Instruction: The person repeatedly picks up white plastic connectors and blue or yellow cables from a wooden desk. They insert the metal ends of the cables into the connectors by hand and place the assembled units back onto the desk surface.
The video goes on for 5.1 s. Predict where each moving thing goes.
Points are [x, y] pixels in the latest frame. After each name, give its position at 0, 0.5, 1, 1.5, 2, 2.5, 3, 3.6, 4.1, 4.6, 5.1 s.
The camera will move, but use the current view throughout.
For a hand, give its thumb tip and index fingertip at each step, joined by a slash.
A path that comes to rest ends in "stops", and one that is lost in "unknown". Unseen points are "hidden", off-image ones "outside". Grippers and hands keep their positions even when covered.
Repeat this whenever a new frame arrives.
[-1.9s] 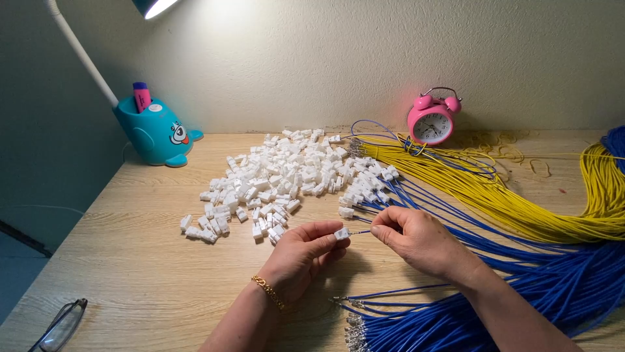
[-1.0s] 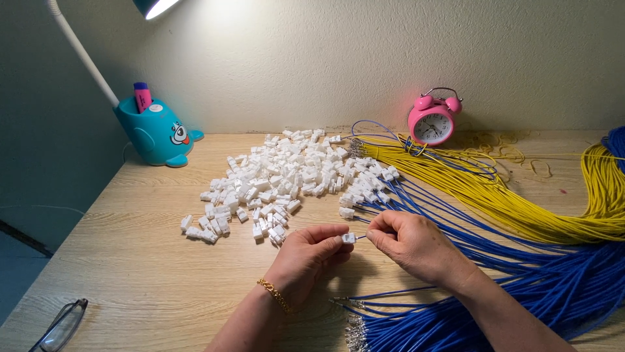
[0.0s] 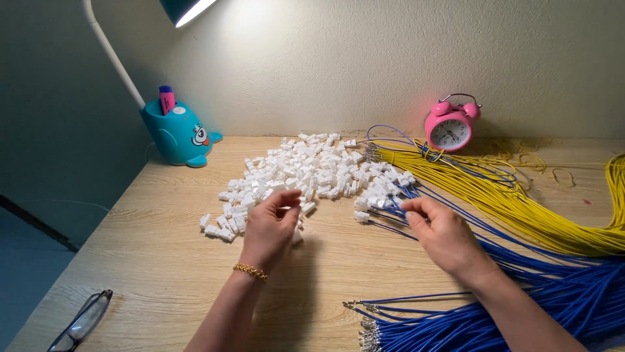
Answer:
white plastic connector: hidden [291, 233] [314, 232] [337, 231] [346, 232] [348, 230] [348, 230] [354, 237] [360, 239] [359, 238] [362, 204]
blue cable with metal tip: hidden [378, 300] [377, 307] [380, 232] [373, 229] [374, 228] [376, 229] [372, 237] [372, 238] [369, 240] [384, 209]
white plastic connector: hidden hidden hidden hidden hidden hidden hidden hidden hidden [314, 217] [324, 236]
blue cable with metal tip: hidden hidden hidden [382, 223] [386, 217] [390, 216] [393, 215] [390, 225] [390, 227] [390, 228] [391, 201]
left hand: [301, 210]/[302, 192] [291, 249]/[298, 224] [314, 238]/[314, 238] [343, 243]/[343, 226] [350, 238]/[348, 223] [349, 235]/[357, 222] [343, 230]/[352, 224] [349, 232]/[356, 230] [355, 233]/[360, 232] [354, 233]/[359, 232] [322, 212]/[321, 200]
right hand: [411, 215]/[403, 210] [397, 307]/[395, 299] [398, 311]/[401, 310] [391, 236]/[389, 237] [381, 233]/[388, 240] [385, 229]/[388, 236] [385, 231]/[389, 234] [382, 237]/[386, 241] [379, 237]/[383, 242] [376, 241]/[382, 245] [396, 210]/[388, 208]

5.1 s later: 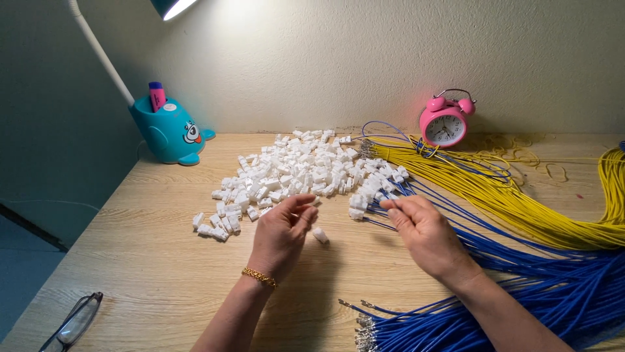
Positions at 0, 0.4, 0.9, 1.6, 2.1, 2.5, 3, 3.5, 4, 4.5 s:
white plastic connector: [357, 202] [351, 224] stops
blue cable with metal tip: [379, 207] [371, 229] [371, 229] hidden hidden hidden hidden hidden hidden hidden
white plastic connector: [319, 235] hidden hidden [339, 231] [344, 230] [347, 232] [350, 235] [353, 237] stops
blue cable with metal tip: [386, 198] [378, 209] [364, 243] [369, 231] [368, 233] [366, 235] [364, 238] stops
left hand: [316, 211]/[316, 198] [322, 240]/[325, 227] [349, 228]/[347, 225] [338, 227]/[340, 219] [339, 222]/[340, 229] [341, 224]/[344, 231] [346, 227]/[348, 232] [347, 228]/[346, 234] [352, 231]/[348, 237] [352, 233]/[349, 233]
right hand: [391, 208]/[383, 206] [380, 216]/[372, 208] [368, 248]/[366, 247] [372, 233]/[375, 240] [372, 232]/[377, 246] [370, 236]/[376, 246] [370, 239]/[374, 247] stops

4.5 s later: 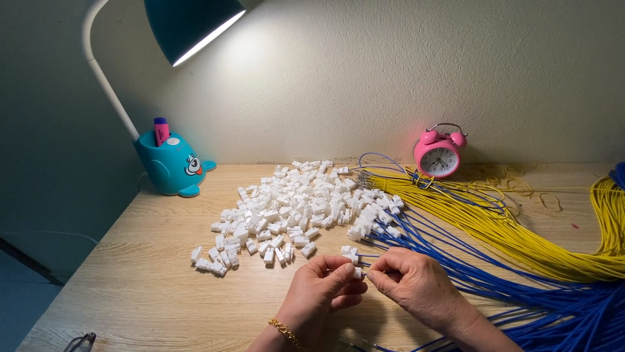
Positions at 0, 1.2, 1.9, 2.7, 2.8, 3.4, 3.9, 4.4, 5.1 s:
white plastic connector: [357, 273] [359, 273] [361, 277] [373, 242] [389, 232] hidden hidden hidden hidden
blue cable with metal tip: [365, 275] [369, 273] [367, 278] [390, 247] [403, 238] hidden hidden hidden hidden
blue cable with metal tip: hidden hidden hidden hidden hidden [389, 351] [378, 275] [369, 265] [370, 268]
left hand: [353, 267]/[350, 266] [354, 270]/[356, 265] [358, 275]/[359, 269] [329, 254]/[328, 242] [319, 253]/[321, 233] [311, 267]/[319, 260] [337, 262]/[338, 258] [338, 261]/[338, 256] [335, 260]/[332, 259]
right hand: [370, 276]/[376, 282] [375, 272]/[374, 272] [362, 273]/[370, 276] [397, 247]/[396, 247] [406, 243]/[402, 234] outside/[401, 347] [387, 279]/[383, 283] [376, 267]/[377, 271] [377, 267]/[382, 280]

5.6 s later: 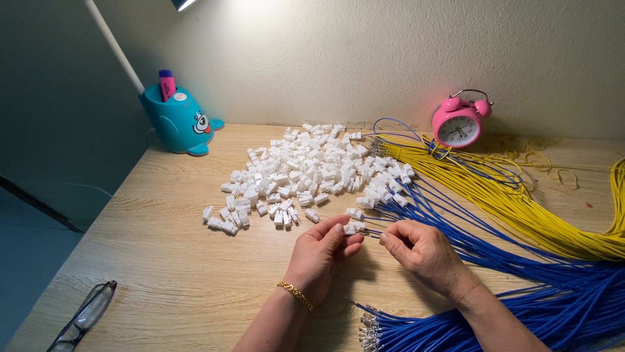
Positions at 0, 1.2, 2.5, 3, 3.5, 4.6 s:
white plastic connector: [350, 229] [360, 237] [363, 217] hidden hidden hidden
blue cable with metal tip: [377, 236] [376, 241] [382, 223] hidden hidden hidden
blue cable with metal tip: hidden hidden hidden [386, 318] [387, 283] [376, 237]
left hand: [342, 226]/[348, 220] [356, 232]/[360, 228] [352, 229]/[356, 219] [315, 227]/[321, 229] [337, 222]/[339, 216] [352, 231]/[350, 224]
right hand: [383, 238]/[387, 247] [381, 243]/[388, 251] [387, 229]/[382, 223] [396, 334]/[398, 318] [392, 292]/[405, 296] [381, 242]/[377, 244]

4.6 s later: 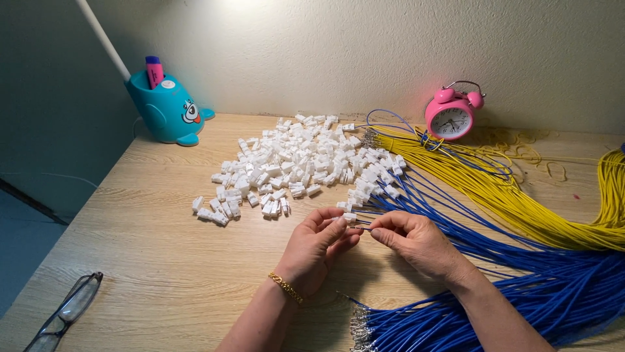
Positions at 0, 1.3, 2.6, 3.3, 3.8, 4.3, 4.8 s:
left hand: [344, 222]/[341, 214] [349, 225]/[344, 215] [354, 230]/[354, 220] [327, 206]/[333, 192] [321, 193]/[321, 192] [336, 216]/[337, 206] [329, 222]/[334, 214]
right hand: [372, 233]/[369, 235] [378, 229]/[383, 237] [368, 234]/[371, 239] unknown

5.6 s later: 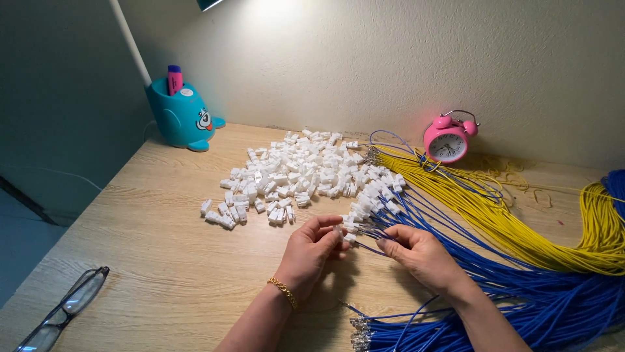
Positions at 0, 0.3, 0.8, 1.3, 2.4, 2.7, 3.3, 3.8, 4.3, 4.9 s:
white plastic connector: [340, 230] [347, 236] [342, 235] [357, 242] [360, 248] [359, 248] [350, 238] stops
small bunch of blue cables: [379, 235] [381, 239] [380, 237] [379, 239] [385, 245] stops
left hand: [341, 232]/[342, 222] [348, 240]/[349, 226] [345, 232]/[338, 224] [358, 245]/[358, 239] [360, 248]/[360, 248] [361, 249]/[359, 251] [350, 240]/[351, 231] [344, 238]/[350, 231] [351, 241]/[352, 232] [352, 240]/[350, 233]

